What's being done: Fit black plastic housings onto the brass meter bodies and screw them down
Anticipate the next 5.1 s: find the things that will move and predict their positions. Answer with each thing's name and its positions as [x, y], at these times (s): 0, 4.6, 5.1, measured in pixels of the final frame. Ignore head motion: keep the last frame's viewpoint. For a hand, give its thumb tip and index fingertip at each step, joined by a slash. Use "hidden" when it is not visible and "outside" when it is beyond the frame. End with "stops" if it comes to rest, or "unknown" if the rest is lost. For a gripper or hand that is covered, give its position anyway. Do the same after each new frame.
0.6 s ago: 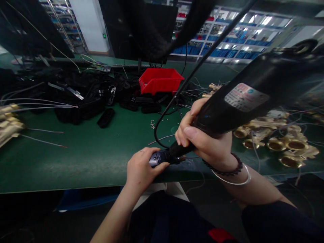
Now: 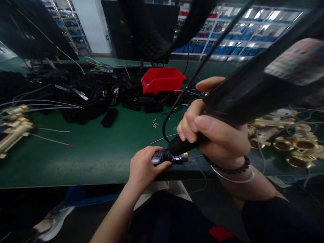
black electric screwdriver: [248, 91] [232, 111] [232, 111]
brass meter body with silver plate: hidden outside [274, 114]
right hand: [190, 121]/[197, 91] outside [261, 114]/[270, 97]

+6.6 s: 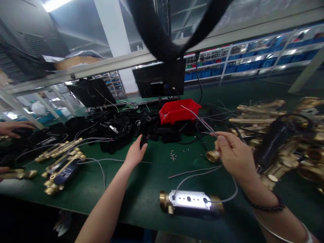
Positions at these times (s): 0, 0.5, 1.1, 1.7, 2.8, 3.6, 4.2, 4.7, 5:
black plastic housing: [143, 140] [158, 149] [157, 153] [163, 157] [167, 162] [178, 162] [180, 168] [198, 168] [210, 158]
left hand: [146, 144]/[143, 136] [156, 147]/[158, 141] [154, 146]/[166, 149] [161, 149]/[173, 153] [164, 152]/[179, 159] [174, 163]/[180, 158] [185, 173]/[186, 157] [199, 179]/[199, 163] [179, 155]/[185, 154]
right hand: [218, 136]/[211, 137] [201, 148]/[195, 147] [196, 154]/[195, 157] [192, 155]/[190, 157] [190, 156]/[188, 161] [186, 157]/[196, 159] [187, 160]/[183, 158] [222, 168]/[214, 147] [223, 163]/[212, 158]

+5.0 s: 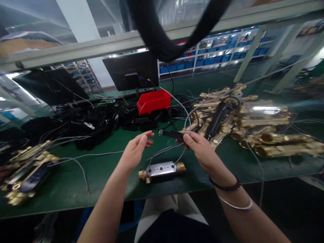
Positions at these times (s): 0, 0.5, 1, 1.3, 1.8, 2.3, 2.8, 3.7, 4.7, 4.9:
black plastic housing: [173, 136] [175, 136] [167, 150] [168, 150] [165, 157] [161, 161] [161, 160] [161, 161] [161, 167] [161, 169]
left hand: [150, 137]/[156, 137] [178, 159]/[181, 168] [175, 158]/[177, 159] [160, 163]/[166, 161] [152, 166]/[157, 165] [152, 167]/[154, 155] [151, 166]/[154, 156] [151, 166]/[155, 159] [149, 174]/[156, 162] [150, 173]/[155, 165]
right hand: [180, 137]/[176, 136] [186, 144]/[176, 141] [179, 157]/[170, 147] [177, 155]/[171, 146] [171, 166]/[168, 155] [168, 160]/[168, 164] [169, 163]/[168, 162] [170, 163]/[167, 158] [174, 174]/[171, 170] [174, 174]/[170, 172]

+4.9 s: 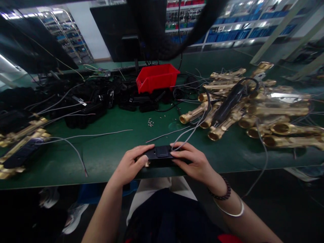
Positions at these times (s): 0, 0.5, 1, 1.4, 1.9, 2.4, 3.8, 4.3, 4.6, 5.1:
black plastic housing: [160, 153] [160, 154] [162, 154] [162, 152] [165, 153] [165, 153] [164, 153] [163, 147] [161, 142] [160, 143]
left hand: [149, 156]/[154, 148] [149, 148]/[154, 145] [155, 158]/[157, 148] [153, 156]/[155, 143] [162, 160]/[163, 147] [165, 159]/[167, 149] [156, 159]/[158, 146] [153, 146]/[156, 146] [153, 150]/[153, 136] [150, 151]/[154, 140]
right hand: [175, 159]/[171, 156] [175, 158]/[171, 157] [175, 159]/[171, 156] [172, 158]/[171, 157] [172, 112]/[167, 112] [164, 118]/[162, 118] [180, 117]/[175, 113] [174, 152]/[171, 140] [171, 146]/[171, 140] [171, 146]/[171, 139]

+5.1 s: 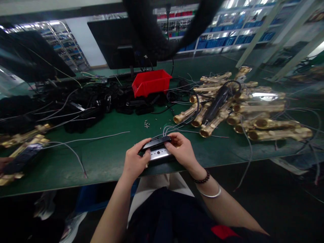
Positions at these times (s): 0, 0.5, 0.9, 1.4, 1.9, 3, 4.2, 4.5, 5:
brass meter body with silver plate: [159, 155] [160, 157] [159, 158] [157, 159] [155, 161] [162, 155] [163, 156] [161, 158] [156, 159]
black plastic housing: [156, 142] [159, 149] [158, 151] [156, 155] [155, 157] [161, 153] [163, 153] [160, 155] [152, 155]
left hand: [147, 150]/[150, 140] [147, 153]/[156, 145] [147, 154]/[157, 146] [149, 162]/[151, 148] [143, 155]/[151, 151] [161, 158]/[159, 147] [161, 160]/[159, 148] [161, 158]/[157, 151] [153, 155]/[155, 149]
right hand: [166, 144]/[166, 138] [168, 148]/[166, 145] [168, 156]/[165, 150] [169, 159]/[162, 155] [170, 160]/[162, 156] [160, 130]/[161, 131] [156, 122]/[155, 126] [155, 144]/[154, 147] [152, 146]/[155, 150]

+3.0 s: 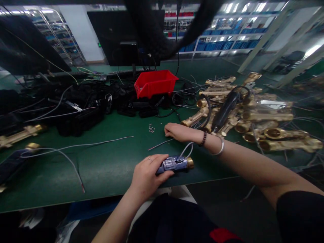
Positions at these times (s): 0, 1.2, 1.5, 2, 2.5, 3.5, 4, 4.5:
black electric screwdriver: [226, 110] [226, 110] [226, 110] [226, 110] [225, 109] [242, 109] [219, 109] [212, 112]
brass meter body with silver plate: [172, 166] [173, 167] [170, 168] [164, 169] [169, 164] [174, 167] [174, 167] [177, 167]
black plastic housing: [171, 163] [172, 164] [169, 165] [160, 165] [167, 162] [170, 164] [170, 164] [175, 164]
left hand: [170, 170]/[168, 157] [170, 171]/[168, 158] [170, 169]/[165, 160] [161, 165]/[163, 158] [164, 165]/[162, 157] [169, 169]/[165, 158] [171, 169]/[165, 159] [172, 170]/[164, 163]
right hand: [166, 135]/[167, 137] [161, 127]/[160, 130] [164, 154]/[163, 157] [163, 157]/[165, 161] [219, 101]/[228, 96] [190, 139]/[199, 123] [185, 138]/[183, 113] [160, 148]/[167, 130]

